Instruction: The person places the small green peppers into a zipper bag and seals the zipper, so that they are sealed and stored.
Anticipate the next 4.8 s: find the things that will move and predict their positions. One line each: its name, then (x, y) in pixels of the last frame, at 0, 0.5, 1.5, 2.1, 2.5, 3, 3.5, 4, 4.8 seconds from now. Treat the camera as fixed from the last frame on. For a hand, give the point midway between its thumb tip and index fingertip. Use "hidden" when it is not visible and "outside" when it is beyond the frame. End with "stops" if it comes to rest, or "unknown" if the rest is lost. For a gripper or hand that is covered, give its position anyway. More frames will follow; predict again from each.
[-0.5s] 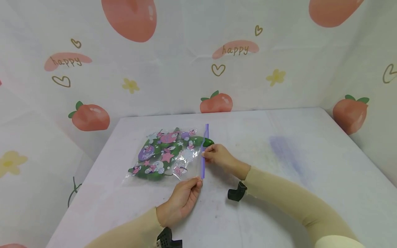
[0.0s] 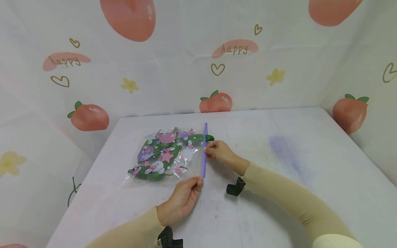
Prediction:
right hand: (203, 151) (204, 145) (204, 141) (204, 137) (203, 136) (204, 134) (204, 133) (207, 131) (211, 129)

